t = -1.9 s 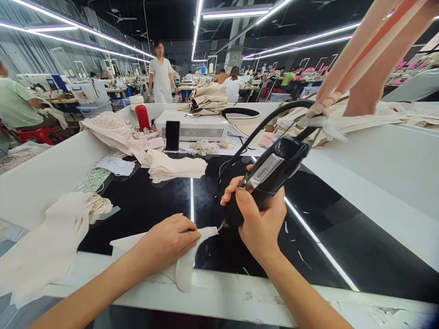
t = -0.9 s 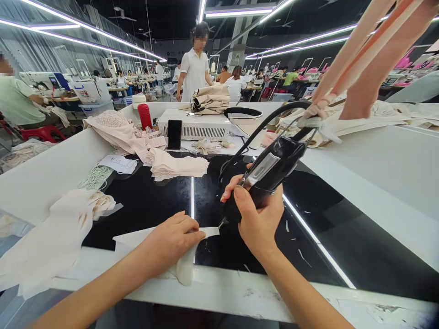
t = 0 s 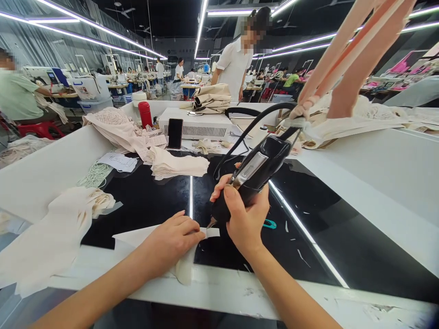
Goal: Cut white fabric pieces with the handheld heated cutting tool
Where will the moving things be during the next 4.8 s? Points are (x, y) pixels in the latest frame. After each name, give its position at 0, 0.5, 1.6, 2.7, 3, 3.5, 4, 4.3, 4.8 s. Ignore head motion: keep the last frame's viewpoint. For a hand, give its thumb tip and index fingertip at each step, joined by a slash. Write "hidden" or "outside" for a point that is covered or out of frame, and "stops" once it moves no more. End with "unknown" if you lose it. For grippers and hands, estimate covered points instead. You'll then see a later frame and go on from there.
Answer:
black handheld heated cutting tool: (251, 175) (262, 175) (264, 179) (263, 189) (264, 191) (272, 193) (274, 195) (277, 185) (253, 179)
white fabric piece: (171, 251) (172, 250) (170, 249) (160, 241) (162, 235) (165, 229) stops
left hand: (191, 234)/(204, 237) (189, 234)/(204, 237) (190, 235)/(204, 237) (173, 235)/(194, 227) (175, 231)/(195, 226) (180, 229)/(192, 234) (205, 263)/(205, 235) (208, 276)/(207, 236) (209, 280)/(207, 238)
right hand: (219, 182)/(233, 181) (229, 181)/(242, 180) (228, 188)/(242, 184) (228, 192)/(242, 189) (229, 196)/(243, 192) (230, 197)/(249, 191) (230, 203)/(246, 196) (234, 193)/(246, 188) (219, 185)/(231, 183)

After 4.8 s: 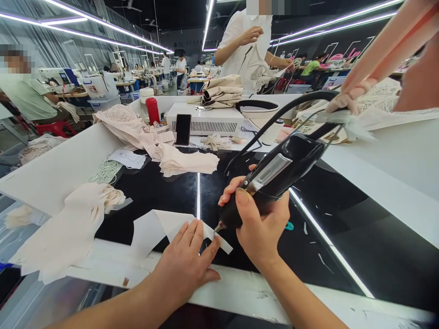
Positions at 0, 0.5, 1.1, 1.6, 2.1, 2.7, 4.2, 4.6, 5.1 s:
black handheld heated cutting tool: (271, 177) (260, 174) (270, 182) (267, 173) (254, 172) (248, 170) (311, 205) stops
white fabric piece: (174, 227) (175, 227) (180, 228) (182, 227) (182, 227) (183, 226) (188, 233) (195, 234) (195, 233)
left hand: (219, 279)/(217, 237) (219, 277)/(217, 237) (212, 270)/(209, 240) (212, 279)/(211, 242) (213, 280)/(212, 242) (198, 244)/(205, 237) (219, 258)/(218, 262) (212, 254)/(216, 252) (208, 254)/(216, 251)
right hand: (233, 183)/(245, 181) (224, 181)/(238, 180) (227, 190)/(244, 186) (228, 184)/(242, 180) (218, 179)/(234, 176) (219, 175)/(232, 174) (258, 212)/(270, 194) stops

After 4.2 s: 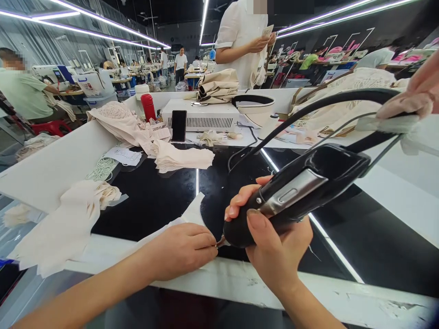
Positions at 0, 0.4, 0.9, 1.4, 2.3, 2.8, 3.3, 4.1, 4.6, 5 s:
black handheld heated cutting tool: (294, 194) (293, 193) (294, 192) (292, 192) (272, 178) (268, 172) (251, 178) (249, 187) stops
white fabric piece: (184, 227) (190, 227) (190, 227) (190, 227) (191, 230) (191, 230) (194, 232) (198, 232) stops
left hand: (212, 249)/(212, 253) (207, 246)/(210, 244) (203, 246)/(211, 243) (202, 247)/(211, 243) (199, 247)/(210, 242) (199, 247)/(210, 242) (201, 247)/(212, 244) (209, 257)/(209, 240) stops
right hand: (245, 202)/(258, 185) (245, 203)/(257, 184) (244, 204)/(257, 183) (242, 203)/(256, 184) (231, 186)/(247, 173) (226, 178)/(245, 166) (220, 180)/(235, 173) (221, 187)/(229, 182) (220, 187)/(223, 185) (220, 187)/(230, 182)

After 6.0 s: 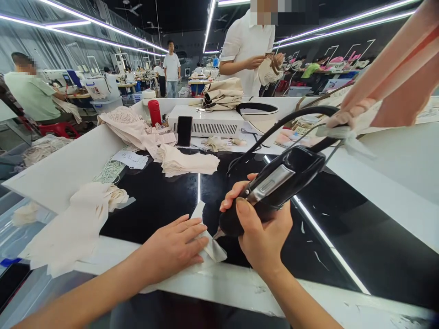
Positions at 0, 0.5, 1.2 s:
black handheld heated cutting tool: (272, 187) (274, 187) (262, 180)
right hand: (230, 195)/(248, 184) (230, 194)/(248, 182) (225, 184)/(240, 177)

